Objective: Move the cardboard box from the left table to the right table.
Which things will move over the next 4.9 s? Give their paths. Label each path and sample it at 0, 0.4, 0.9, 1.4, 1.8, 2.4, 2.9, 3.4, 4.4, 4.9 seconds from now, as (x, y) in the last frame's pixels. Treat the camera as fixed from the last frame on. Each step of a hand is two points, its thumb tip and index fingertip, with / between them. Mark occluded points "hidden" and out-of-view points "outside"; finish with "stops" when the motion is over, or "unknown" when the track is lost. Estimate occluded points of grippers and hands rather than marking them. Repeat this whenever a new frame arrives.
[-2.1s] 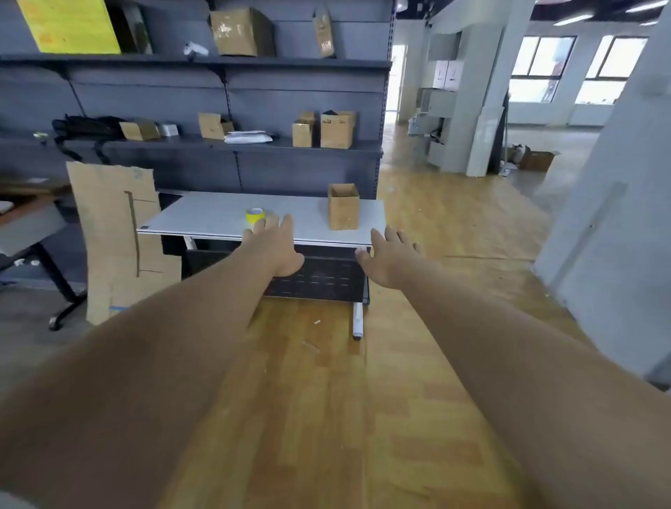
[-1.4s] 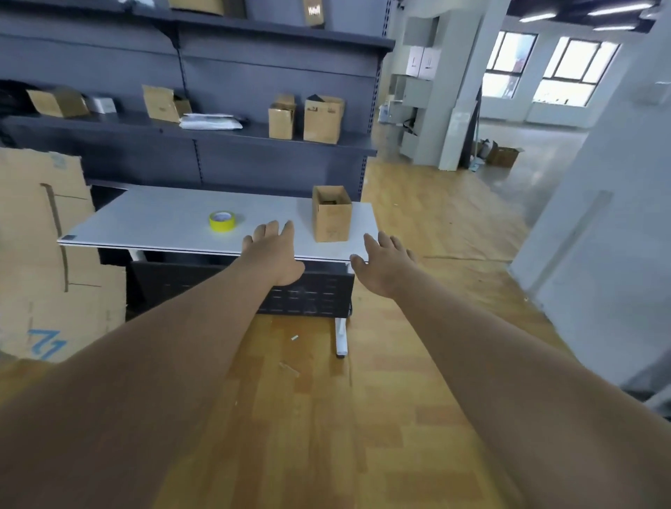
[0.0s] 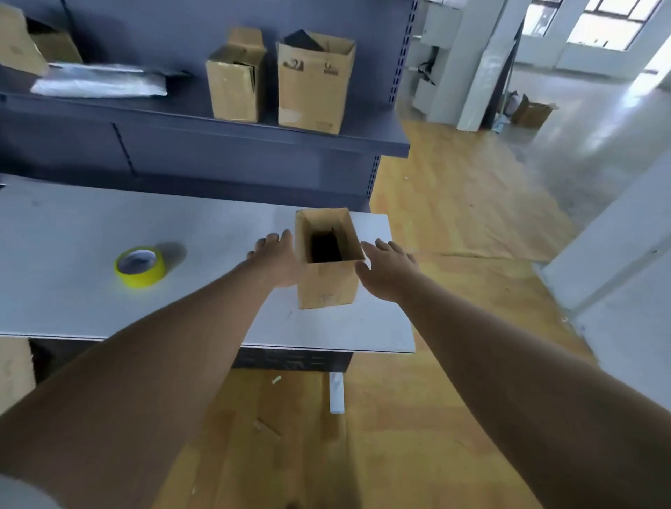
open brown cardboard box: (327, 259) (327, 257) (343, 250) (446, 269) (617, 365) outside outside outside outside outside
left hand: (301, 263)/(283, 231) (307, 251)/(291, 258) (311, 247)/(307, 253) (412, 255)/(406, 260) (588, 340)/(578, 353) outside outside outside outside outside
right hand: (362, 259)/(365, 244) (357, 251)/(360, 257) (379, 255)/(382, 262) (486, 280)/(490, 296) outside outside outside outside outside unknown

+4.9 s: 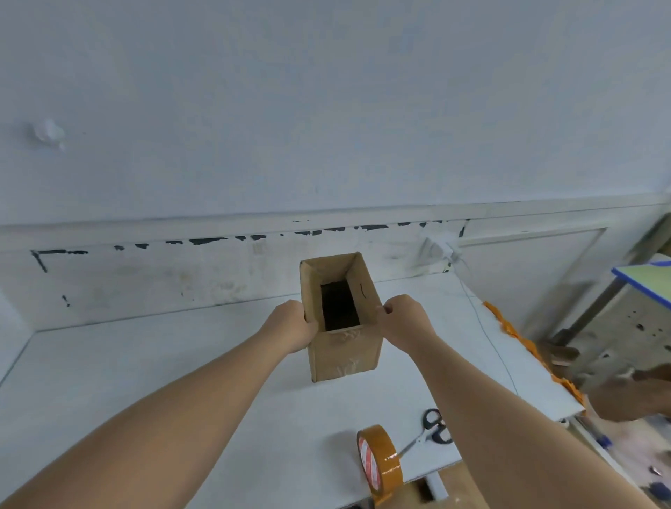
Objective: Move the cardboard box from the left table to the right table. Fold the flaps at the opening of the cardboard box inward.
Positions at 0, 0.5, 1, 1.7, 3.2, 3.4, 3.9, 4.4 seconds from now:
open brown cardboard box: (341, 318) (358, 289) (361, 293) (391, 357) (404, 378) (403, 377) (403, 379) (414, 387)
left hand: (310, 326)/(305, 335) (344, 298)/(339, 306) (342, 298)/(336, 302) (367, 347)/(364, 343) (379, 359)/(374, 363) (380, 357)/(369, 352) (390, 355)/(367, 349) (380, 370)/(381, 347)
right hand: (386, 310)/(396, 320) (382, 279)/(379, 284) (387, 287)/(396, 298) (421, 331)/(420, 337) (431, 344)/(435, 358) (432, 342)/(437, 356) (430, 337)/(431, 352) (453, 325)/(444, 334)

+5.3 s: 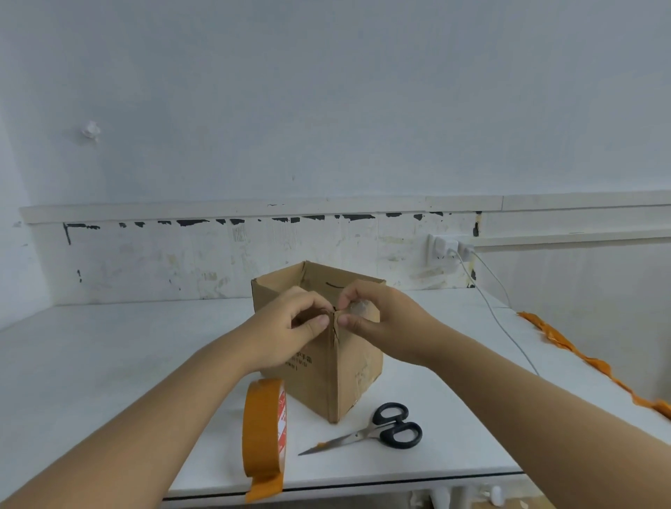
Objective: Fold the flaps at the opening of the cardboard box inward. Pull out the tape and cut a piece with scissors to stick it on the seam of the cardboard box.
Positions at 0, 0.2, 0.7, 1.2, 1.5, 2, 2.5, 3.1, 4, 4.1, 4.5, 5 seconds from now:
open brown cardboard box: (323, 344) (321, 345) (321, 345) (322, 344) (322, 343) (321, 343) (321, 344) (321, 344) (325, 340) (321, 339) (330, 332) (330, 332)
left hand: (328, 316)/(337, 314) (328, 317)/(338, 314) (326, 318)/(335, 314) (329, 319)/(333, 311) (329, 325)/(337, 312) (330, 333)/(337, 310) (340, 343)/(338, 310) (333, 322)/(341, 308) (316, 300)/(327, 280) (282, 287)/(293, 271) outside outside/(253, 479)
right hand: (337, 317)/(337, 310) (336, 317)/(338, 311) (333, 316)/(336, 308) (331, 318)/(338, 312) (333, 319)/(336, 311) (337, 330)/(336, 310) (330, 341)/(335, 308) (335, 327)/(336, 310) (331, 307)/(333, 308) (333, 311)/(326, 304) (272, 396)/(266, 374) (254, 431)/(281, 466)

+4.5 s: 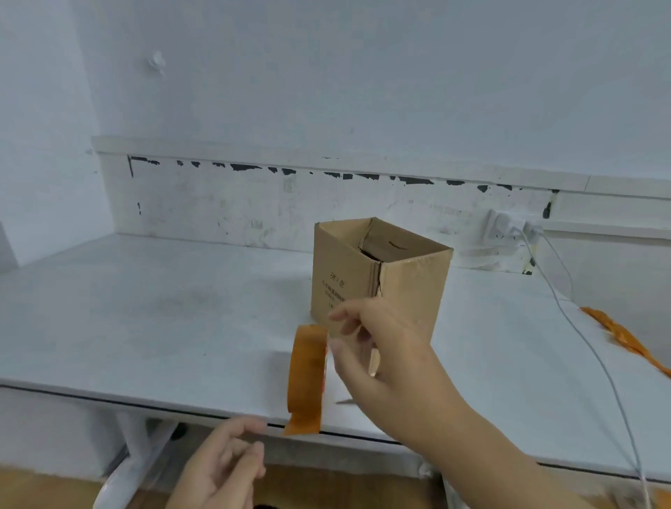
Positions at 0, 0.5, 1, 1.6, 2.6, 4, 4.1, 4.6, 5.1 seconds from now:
left hand: (265, 458)/(271, 439) (295, 450)/(293, 416) (306, 436)/(298, 443) (307, 438)/(308, 443) (301, 445)/(312, 454) (312, 432)/(315, 448) (314, 434)/(313, 450) (312, 429)/(312, 439) (306, 423)/(305, 449)
right hand: (327, 340)/(323, 317) (303, 371)/(325, 409) (309, 375)/(320, 405) (307, 375)/(316, 400) (308, 370)/(321, 398) (310, 372)/(326, 403) (311, 372)/(325, 403) (309, 369)/(308, 391) (318, 371)/(315, 395)

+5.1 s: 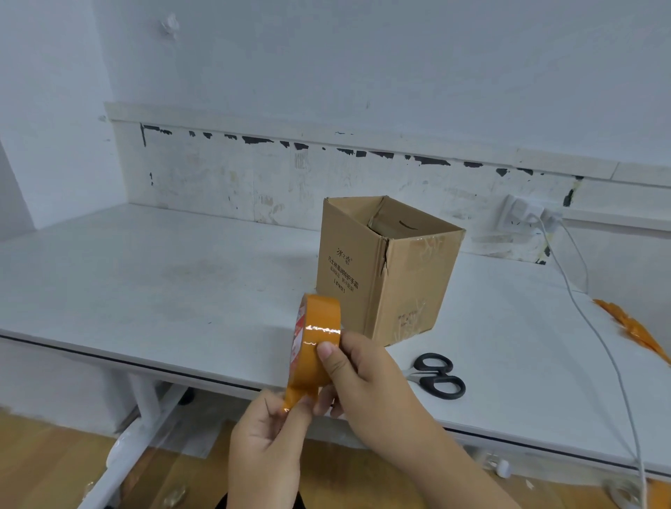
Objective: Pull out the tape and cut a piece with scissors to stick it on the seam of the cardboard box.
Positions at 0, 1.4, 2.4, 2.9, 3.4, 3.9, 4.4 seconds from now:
orange tape roll: (316, 340) (281, 334) (296, 340) (299, 336) (296, 355) stops
black-handled scissors: (425, 375) (425, 375) (410, 374) (397, 378) (411, 441) (365, 448) (371, 449)
left hand: (305, 391)/(303, 416) (296, 419)/(283, 419) (284, 434)/(290, 423) (290, 429)/(298, 442) stops
right hand: (319, 341)/(314, 365) (299, 345)/(297, 356) (451, 368)/(437, 353) (419, 380)/(419, 377) (433, 463)/(436, 452) (386, 472)/(391, 449) (393, 477)/(398, 456)

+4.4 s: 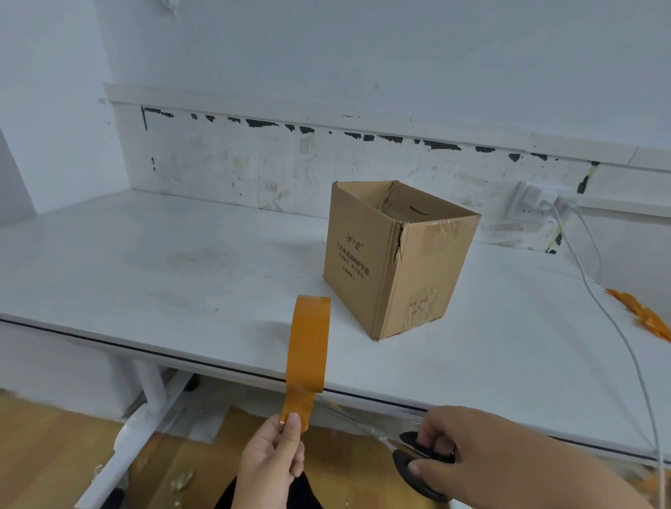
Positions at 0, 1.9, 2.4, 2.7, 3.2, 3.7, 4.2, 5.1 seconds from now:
black-handled scissors: (384, 438) hidden (439, 361) stops
cut piece of orange tape: hidden hidden (411, 303) (418, 268) (418, 273) (402, 244) stops

